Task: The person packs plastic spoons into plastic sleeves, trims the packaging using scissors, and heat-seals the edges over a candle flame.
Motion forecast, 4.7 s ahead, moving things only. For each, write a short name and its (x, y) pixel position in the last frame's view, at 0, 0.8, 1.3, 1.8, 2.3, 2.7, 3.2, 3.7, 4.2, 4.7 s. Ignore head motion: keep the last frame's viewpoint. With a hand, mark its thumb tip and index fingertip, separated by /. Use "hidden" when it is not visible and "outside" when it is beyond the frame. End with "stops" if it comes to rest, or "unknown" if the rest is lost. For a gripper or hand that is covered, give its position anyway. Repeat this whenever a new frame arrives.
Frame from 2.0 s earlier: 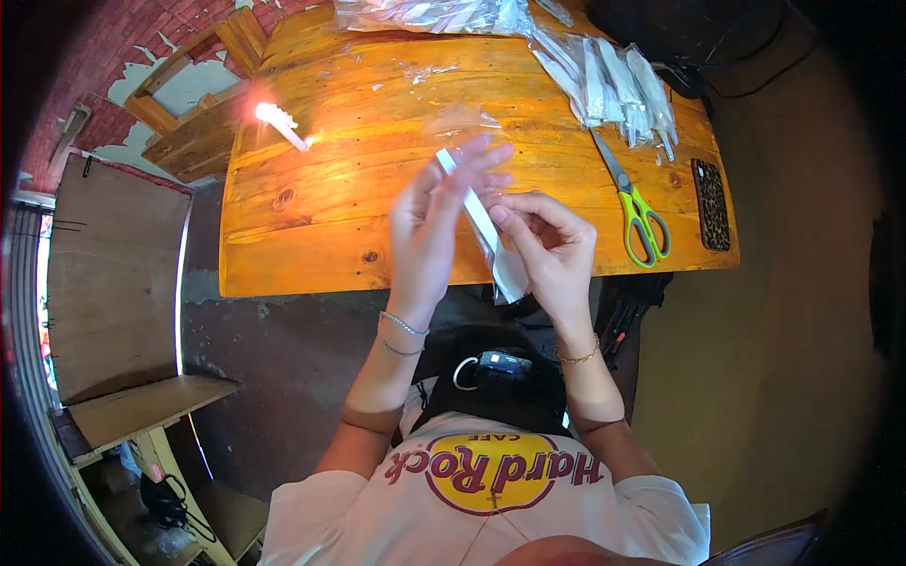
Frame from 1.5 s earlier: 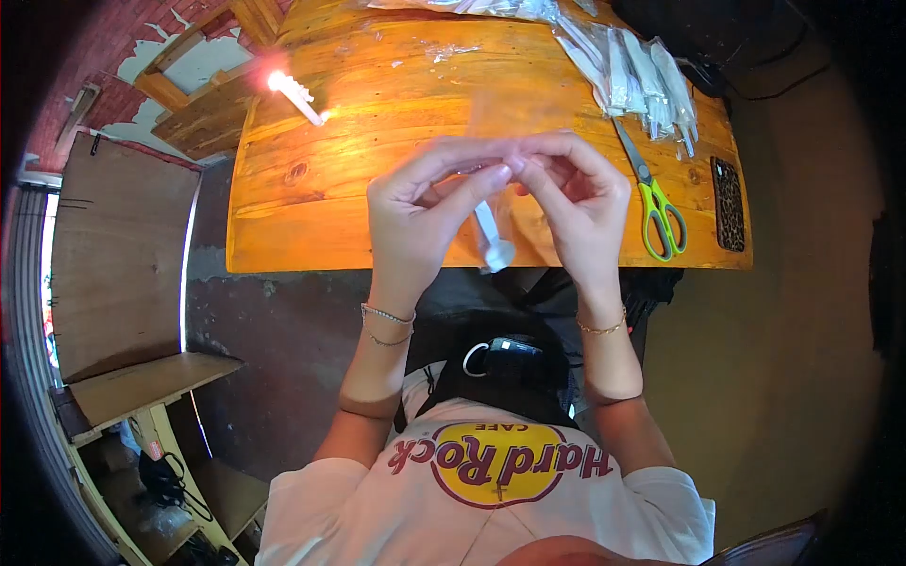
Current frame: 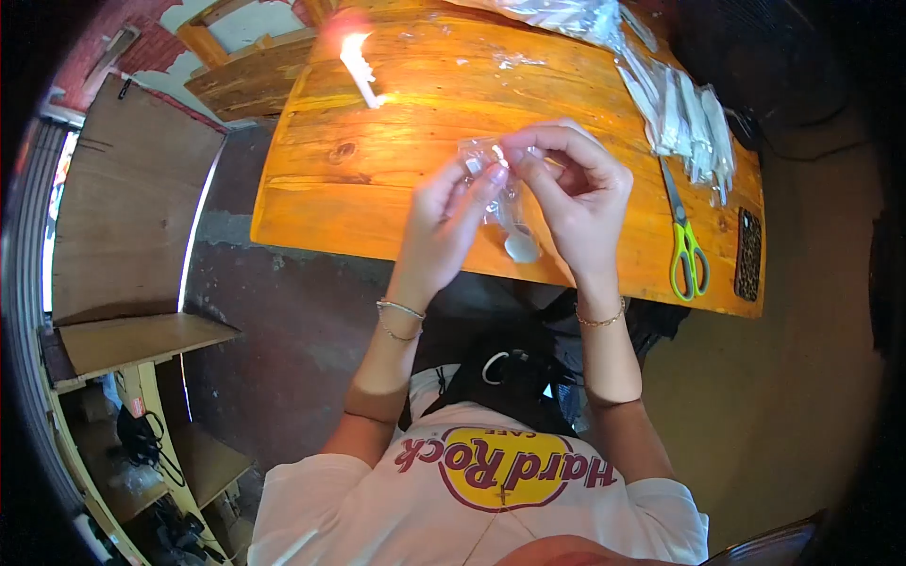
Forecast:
white plastic spoon in clear sleeve: (504, 207) (395, 162) (387, 146) (397, 120) (388, 115) (370, 123) (341, 131) (355, 120) (383, 112) (425, 111)
left hand: (493, 172)/(496, 151) (372, 117)/(406, 129) (366, 98)/(394, 114) (380, 66)/(404, 86) (367, 62)/(388, 85) (350, 70)/(369, 88) (316, 82)/(343, 94) (330, 72)/(356, 85) (361, 61)/(381, 80) (417, 53)/(439, 73)
right hand: (524, 158)/(511, 142) (398, 93)/(394, 94) (389, 124)/(390, 120) (399, 113)/(403, 104) (386, 107)/(389, 101) (367, 108)/(371, 106) (338, 119)/(343, 117) (351, 104)/(355, 108) (378, 96)/(381, 98) (432, 108)/(436, 95)

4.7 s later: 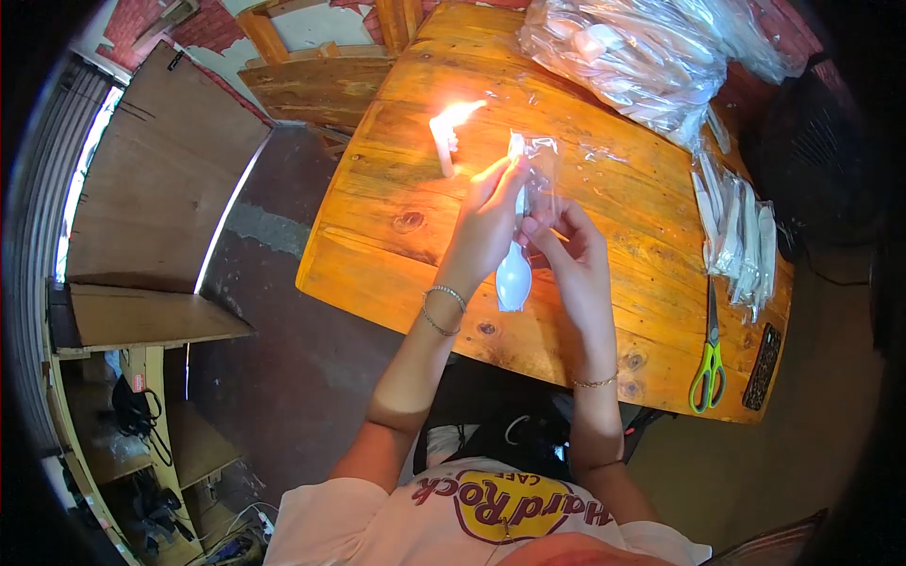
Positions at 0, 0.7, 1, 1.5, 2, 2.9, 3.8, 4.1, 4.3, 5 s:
white plastic spoon in clear sleeve: (518, 226) (592, 326) (593, 338) (584, 341) (583, 342) (692, 289) (771, 277) (782, 281) hidden hidden
left hand: (523, 157)/(540, 185) (601, 302)/(627, 304) (602, 314)/(627, 314) (569, 286)/(619, 304) (598, 315)/(619, 308) (599, 299)/(602, 261) (603, 315)/(602, 309) (596, 310)/(595, 308) (591, 301)/(591, 303) unknown
right hand: (526, 225)/(530, 205) (671, 250)/(670, 240) (676, 259)/(675, 249) (635, 338)/(629, 327) (636, 333)/(650, 302) (677, 323)/(672, 312) (778, 264)/(776, 251) (816, 174)/(813, 168) (774, 21)/(769, 12) (750, 18)/(746, 13)

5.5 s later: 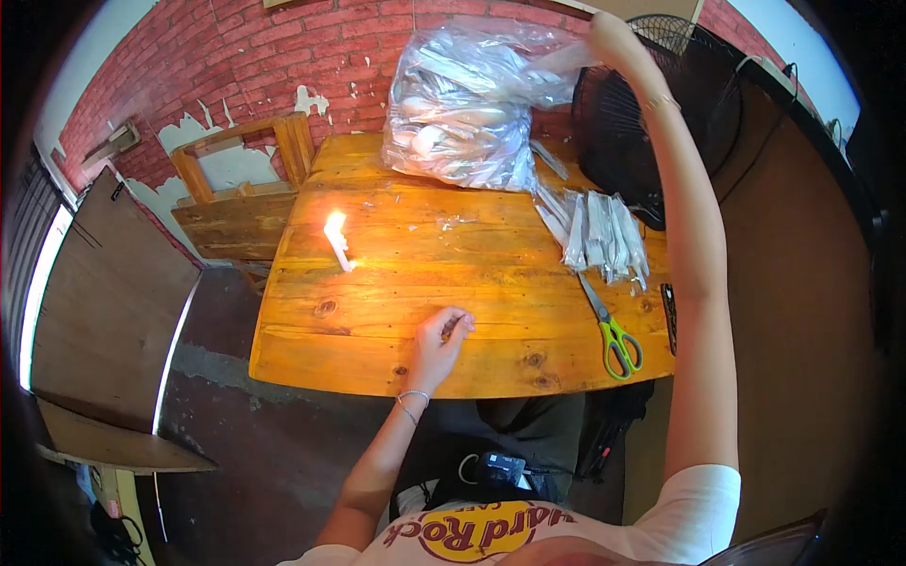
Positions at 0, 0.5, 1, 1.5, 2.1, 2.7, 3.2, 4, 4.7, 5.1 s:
napkin-wrapped cutlery in clear sleeve: (561, 59) (534, 279) (499, 292) (506, 315) (498, 332) (500, 337) (499, 335) (504, 332) stops
left hand: (466, 319)/(471, 321) (536, 307)/(541, 287) (507, 302)/(507, 293) (505, 308)/(509, 299) (509, 311)/(516, 316) (509, 315)/(518, 320) (515, 331)/(514, 326) (515, 323)/(515, 321) (516, 324)/(513, 322) (521, 318)/(519, 319)
right hand: (590, 35)/(597, 29) (594, 272)/(594, 277) (554, 304)/(548, 292) (537, 332)/(543, 320) (527, 344)/(534, 333) (528, 356)/(538, 346) stops

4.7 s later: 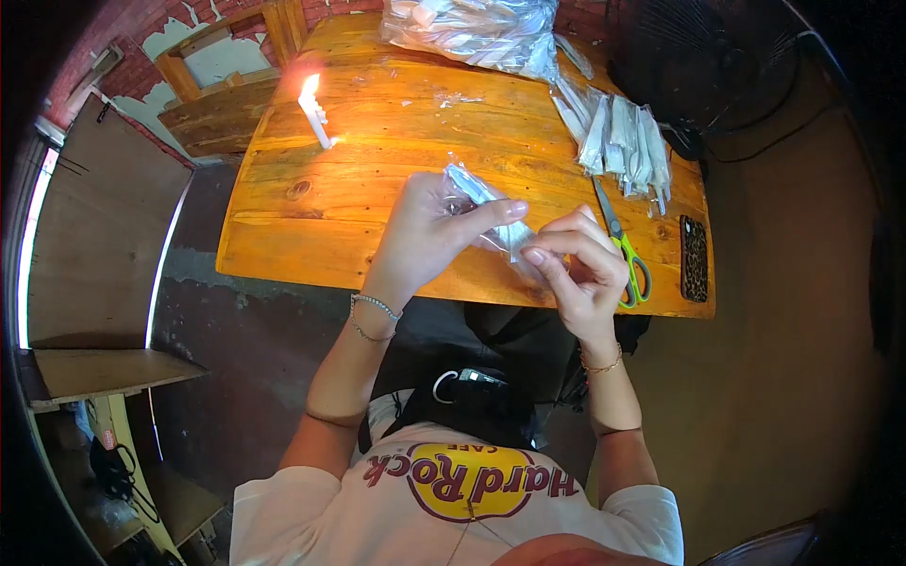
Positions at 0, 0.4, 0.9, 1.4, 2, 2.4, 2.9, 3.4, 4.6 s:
napkin-wrapped cutlery in clear sleeve: (495, 218) (505, 219) (506, 221) (494, 214) (501, 215) (507, 223) (487, 243) (490, 246) (482, 253)
green and grey scissors: (621, 243) (621, 243) (621, 243) (621, 243) (621, 243) (621, 243) (621, 243) (623, 250) (545, 295)
left hand: (512, 212)/(510, 210) (520, 206)/(518, 209) (518, 206)/(518, 209) (508, 197)/(499, 207) (505, 181)/(503, 193) (487, 243)/(483, 226) (474, 236)/(476, 236) (484, 252)/(479, 228) (473, 252)/(463, 205)
right hand: (526, 256)/(533, 248) (532, 258)/(539, 250) (535, 261)/(543, 257) (526, 237)/(524, 259) (519, 247)/(508, 250) (508, 252)/(489, 233) (527, 268)/(520, 263) (635, 294)/(642, 283) (569, 325)/(560, 327)

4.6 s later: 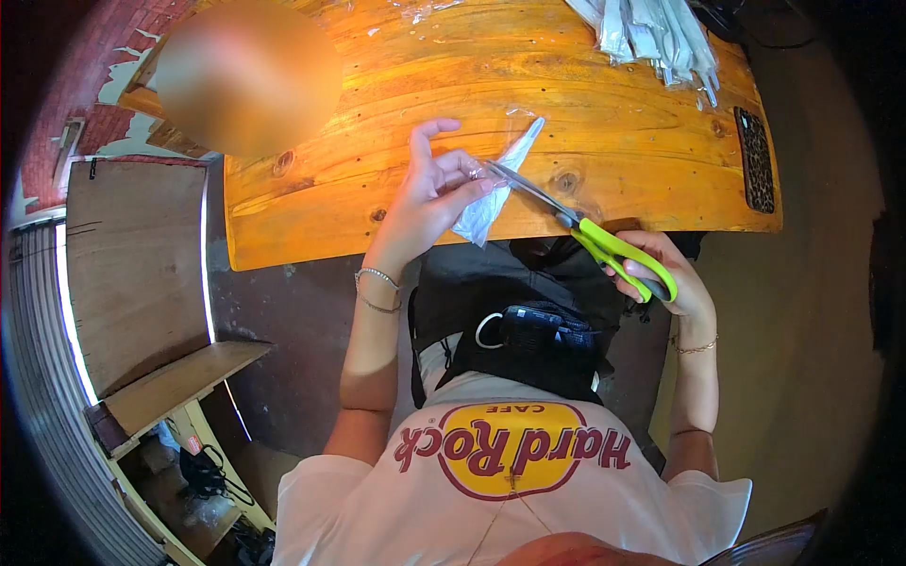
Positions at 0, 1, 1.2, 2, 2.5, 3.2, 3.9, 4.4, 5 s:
napkin-wrapped cutlery in clear sleeve: (497, 184) (492, 169) (492, 173) (441, 187) (428, 201) (412, 205) (439, 192) (489, 236) (473, 225)
green and grey scissors: (583, 231) (661, 146) stops
left hand: (485, 185)/(461, 130) (442, 200)/(449, 196) (451, 199)/(458, 203) (362, 205)/(371, 211) (345, 213)/(355, 219) (316, 217)/(331, 225) (408, 158)/(441, 130) (498, 199)/(501, 179) (458, 171)/(453, 156)
right hand: (620, 264)/(609, 263) (683, 172)/(690, 155) (568, 165)/(553, 138) (533, 164)/(526, 140) (500, 196)/(452, 174) (493, 189)/(442, 161) (498, 239)/(491, 157) (488, 139)/(474, 123) (500, 141)/(488, 103)

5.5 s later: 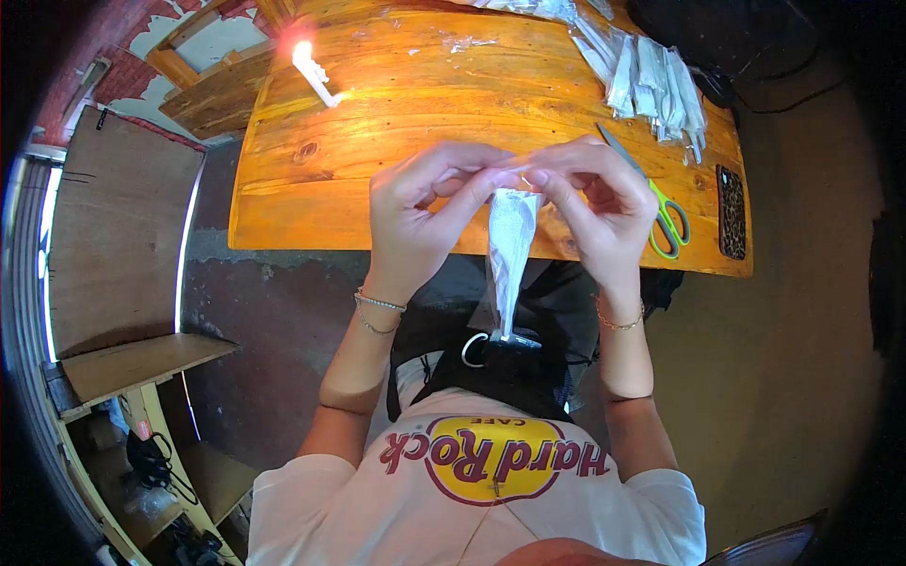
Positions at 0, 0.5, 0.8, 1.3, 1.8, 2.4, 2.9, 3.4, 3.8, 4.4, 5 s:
napkin-wrapped cutlery in clear sleeve: (510, 248) (513, 250) (468, 227) (367, 189) (341, 154) (333, 167) (348, 174) (342, 172) (331, 163) (318, 164) (327, 162)
left hand: (494, 178)/(496, 161) (503, 195)/(503, 174) (465, 188)/(453, 158) (361, 156)/(377, 155) (332, 130)/(332, 133) (315, 125)/(321, 135) (328, 134)/(363, 138) (328, 136)/(355, 135) (322, 134)/(330, 130) (299, 140)/(297, 138) (316, 130)/(335, 132)
right hand: (540, 178)/(538, 164) (548, 197)/(542, 188) (501, 161)/(499, 156) (369, 124)/(362, 102) (358, 130)/(350, 122) (353, 146)/(350, 138) (361, 122)/(357, 119) (346, 116)/(344, 104) (327, 126)/(324, 123) (335, 125)/(335, 128) (330, 105)/(329, 109)

